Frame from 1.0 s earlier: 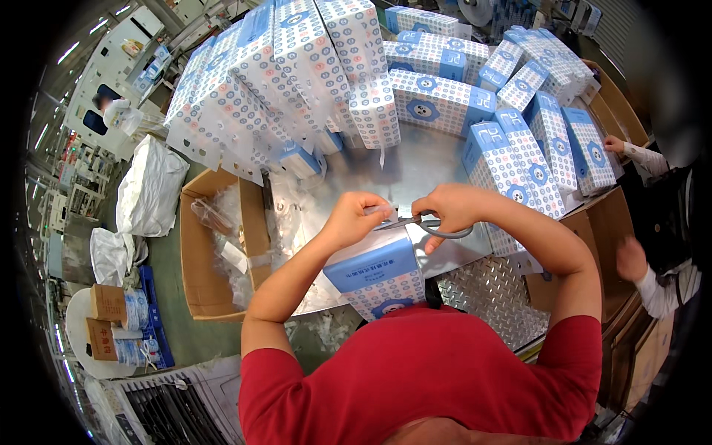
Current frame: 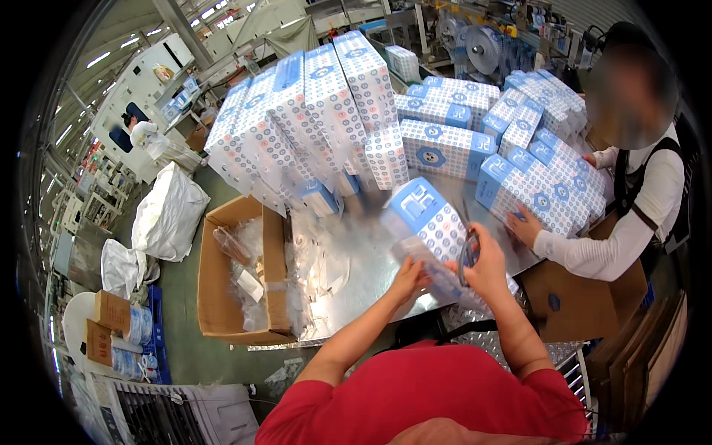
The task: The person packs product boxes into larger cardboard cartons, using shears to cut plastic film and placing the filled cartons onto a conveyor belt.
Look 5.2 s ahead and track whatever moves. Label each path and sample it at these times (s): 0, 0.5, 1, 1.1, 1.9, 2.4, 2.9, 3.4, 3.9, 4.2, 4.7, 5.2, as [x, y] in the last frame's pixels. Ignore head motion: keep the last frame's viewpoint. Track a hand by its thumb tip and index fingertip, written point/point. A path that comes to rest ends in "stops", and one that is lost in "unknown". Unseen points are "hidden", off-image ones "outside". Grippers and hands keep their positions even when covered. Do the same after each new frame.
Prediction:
grey-handled shears: [466, 251] [488, 204] hidden hidden hidden [414, 305] [368, 310] [520, 273] [509, 387] [504, 398] [500, 380] [510, 380]
blue and white tissue pack: [431, 234] [494, 203] [495, 204] [495, 204] [495, 204] [495, 204] hidden hidden hidden hidden hidden hidden
blue and white tissue pack: [366, 80] [362, 71] [397, 203] [399, 230] [380, 321] [357, 327] [347, 333] [376, 326] [453, 239] [471, 248] stops
blue and white tissue pack: hidden hidden hidden hidden [517, 338] [517, 338] [517, 338] [517, 338] [517, 338] [517, 338] [513, 348] [483, 362]
left hand: [419, 260]/[421, 255] [372, 88]/[372, 74] [384, 240]/[373, 238] [399, 320]/[390, 317] [368, 302]/[365, 289] [343, 295]/[343, 293] [344, 298]/[343, 294] [327, 364]/[314, 333] [432, 206]/[413, 172] [461, 236]/[466, 242] [497, 342]/[498, 334] [452, 326]/[457, 345]
right hand: [447, 265]/[473, 226] [476, 211]/[491, 196] [466, 190]/[414, 188] [461, 201]/[417, 197] [424, 302]/[429, 277] [426, 330]/[418, 292] [368, 334]/[359, 299] [506, 277]/[511, 262] [508, 374]/[512, 371] [508, 387]/[510, 386] [507, 371]/[504, 373] [491, 395]/[523, 362]

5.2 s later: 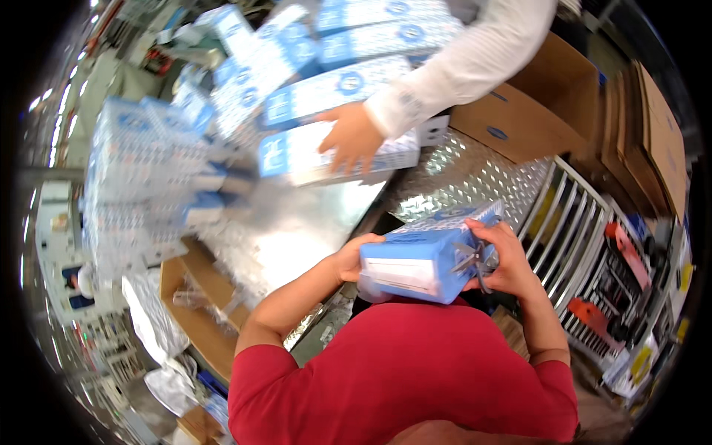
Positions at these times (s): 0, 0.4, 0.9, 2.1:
grey-handled shears: [476, 258] [359, 228] [328, 240] [265, 253]
blue and white tissue pack: [428, 256] [317, 253] [280, 273] [279, 280]
left hand: [376, 235]/[397, 248] [283, 305]/[241, 275] [220, 295]/[229, 294] [242, 266]/[241, 265]
right hand: [467, 285]/[476, 231] [351, 269]/[350, 208] [327, 271]/[312, 215] [277, 275]/[267, 246]

